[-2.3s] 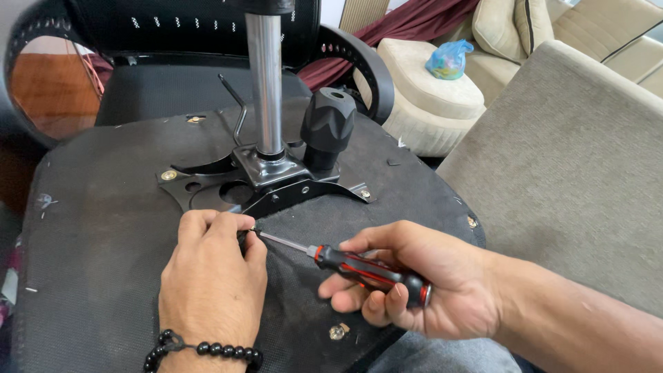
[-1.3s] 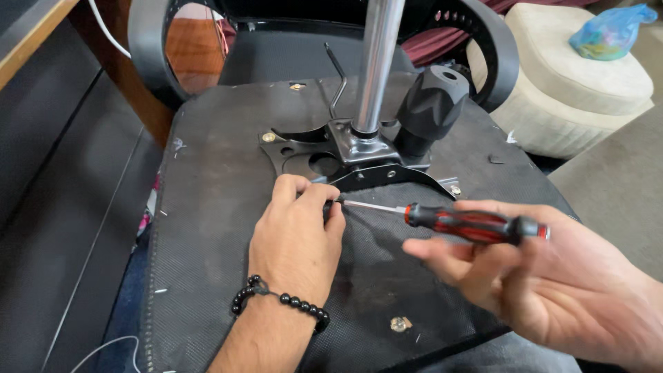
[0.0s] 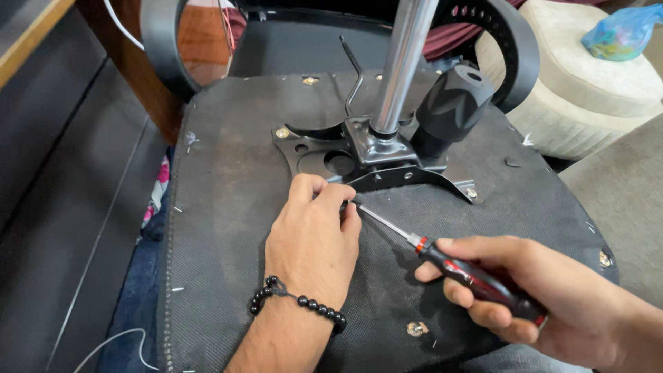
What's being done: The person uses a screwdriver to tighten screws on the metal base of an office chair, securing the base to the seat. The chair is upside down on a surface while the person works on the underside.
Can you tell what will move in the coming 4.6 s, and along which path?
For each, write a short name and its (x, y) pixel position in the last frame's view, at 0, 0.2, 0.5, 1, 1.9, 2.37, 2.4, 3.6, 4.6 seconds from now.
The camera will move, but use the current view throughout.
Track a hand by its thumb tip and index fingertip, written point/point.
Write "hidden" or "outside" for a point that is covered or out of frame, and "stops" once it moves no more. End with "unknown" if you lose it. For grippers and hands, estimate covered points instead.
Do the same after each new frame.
red and black screwdriver: (443, 260) (447, 251) (424, 240) (453, 247) (483, 177) (528, 208) (527, 207) (487, 247) (466, 257)
left hand: (352, 206)/(349, 197) (349, 209)/(345, 196) (343, 207)/(344, 201) (340, 208)/(325, 207) (338, 184)/(348, 180) (406, 190)/(418, 205) (412, 188)/(428, 211) (427, 173)/(439, 196) (420, 170)/(427, 189)
right hand: (454, 246)/(441, 277) (448, 230)/(436, 272) (419, 248)/(422, 255) (459, 268)/(457, 255) (560, 173)/(514, 178) (594, 224)/(565, 206) (593, 226)/(563, 205) (530, 260)/(488, 281) (486, 248)/(460, 282)

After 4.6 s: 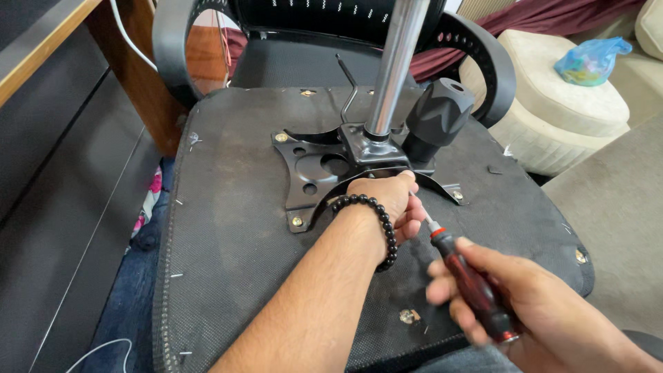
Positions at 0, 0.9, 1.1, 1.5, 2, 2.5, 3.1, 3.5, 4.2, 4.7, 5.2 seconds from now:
red and black screwdriver: (452, 256) (444, 255) (456, 253) (457, 250) (467, 243) (468, 242) (465, 247) (468, 247) (463, 248) stops
left hand: (410, 174)/(416, 192) (411, 173)/(420, 195) (413, 175)/(425, 195) (413, 170)/(422, 194) (419, 171)/(436, 200) (423, 164)/(432, 200) (419, 168)/(432, 198) stops
right hand: (470, 247)/(446, 280) (456, 249)/(443, 273) (469, 239)/(439, 259) (469, 238)/(439, 266) (476, 223)/(444, 258) (482, 218)/(451, 259) (468, 241)/(463, 270) (476, 226)/(452, 260) (460, 234)/(442, 259) (465, 229)/(436, 247) (470, 231)/(443, 262)

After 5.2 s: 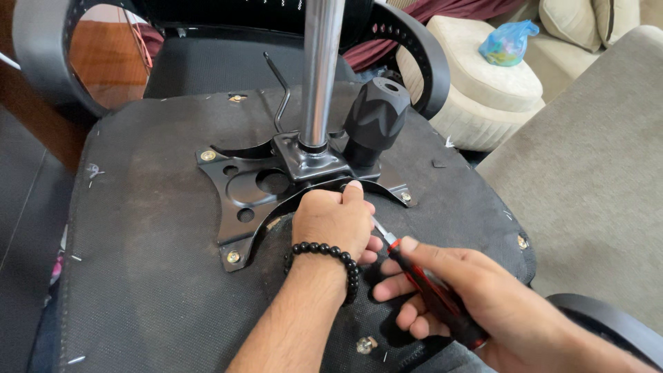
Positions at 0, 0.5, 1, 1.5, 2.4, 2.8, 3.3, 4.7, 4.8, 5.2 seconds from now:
right hand: (410, 245)/(388, 279) (407, 249)/(388, 275) (402, 258)/(397, 277) (401, 257)/(392, 272) (405, 261)/(397, 279) (402, 243)/(385, 270) (409, 256)/(397, 276) (403, 257)/(392, 272) (399, 250)/(380, 268) (395, 258)/(389, 274)

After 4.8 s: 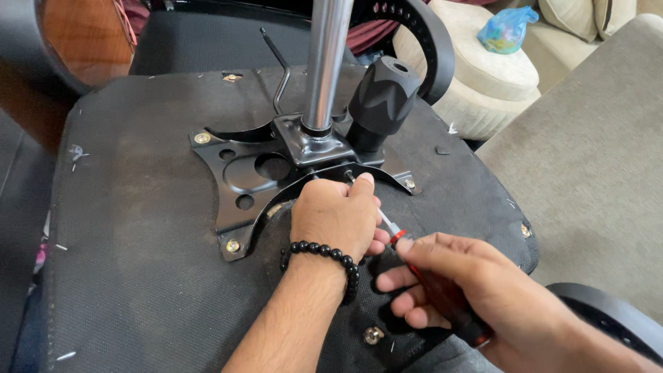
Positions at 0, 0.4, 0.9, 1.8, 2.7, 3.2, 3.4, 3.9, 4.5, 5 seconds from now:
left hand: (367, 174)/(377, 214) (367, 171)/(376, 212) (366, 169)/(376, 210) (373, 170)/(381, 212) (373, 171)/(382, 213) (374, 177)/(384, 213) (372, 186)/(374, 223) (379, 180)/(382, 226) (377, 187)/(377, 232) (376, 188)/(375, 237)
right hand: (410, 242)/(388, 260) (405, 250)/(397, 266) (406, 251)/(398, 266) (419, 228)/(394, 268) (427, 230)/(395, 265) (425, 225)/(393, 268) (408, 256)/(398, 267) (414, 230)/(391, 258) (404, 245)/(387, 261) (408, 249)/(397, 262)

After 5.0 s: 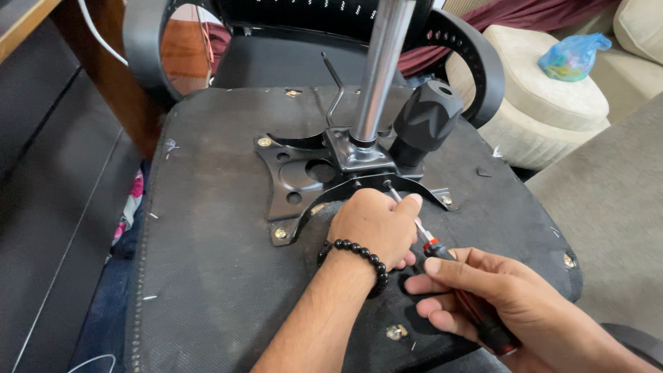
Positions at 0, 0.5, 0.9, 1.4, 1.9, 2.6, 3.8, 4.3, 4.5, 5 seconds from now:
left hand: (414, 195)/(410, 240) (410, 195)/(411, 237) (416, 190)/(417, 230) (412, 193)/(414, 237) stops
right hand: (440, 257)/(428, 271) (450, 247)/(426, 268) (458, 251)/(424, 266) (443, 254)/(427, 272) (430, 268)/(437, 277) (452, 252)/(436, 273) (444, 245)/(427, 263) (445, 251)/(433, 269) (453, 248)/(430, 272) (455, 248)/(435, 275)

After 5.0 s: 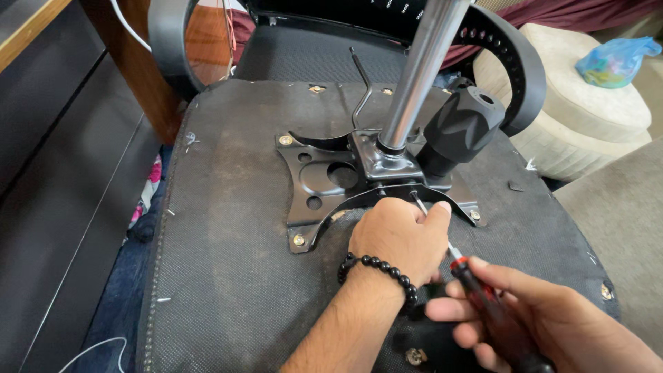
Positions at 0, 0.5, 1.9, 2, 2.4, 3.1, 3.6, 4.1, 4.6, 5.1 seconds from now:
red and black screwdriver: (468, 278) (475, 276) (483, 269) (473, 274) (479, 270) (468, 275) (468, 273) (460, 277) (468, 275) (468, 232)
left hand: (441, 204)/(437, 252) (432, 194)/(435, 246) (413, 205)/(417, 220) (420, 195)/(420, 221) (410, 215)/(410, 202) (437, 201)/(421, 232) (435, 200)/(422, 231) (437, 201)/(424, 236) (438, 206)/(428, 241) (388, 203)/(389, 245)
right hand: (480, 265)/(456, 291) (493, 268)/(465, 297) (469, 260)/(471, 288) (476, 256)/(474, 287) (463, 259)/(469, 302) (483, 256)/(458, 289) (463, 267)/(456, 290) (471, 277)/(463, 300) (469, 280)/(452, 317) (551, 248)/(535, 226)

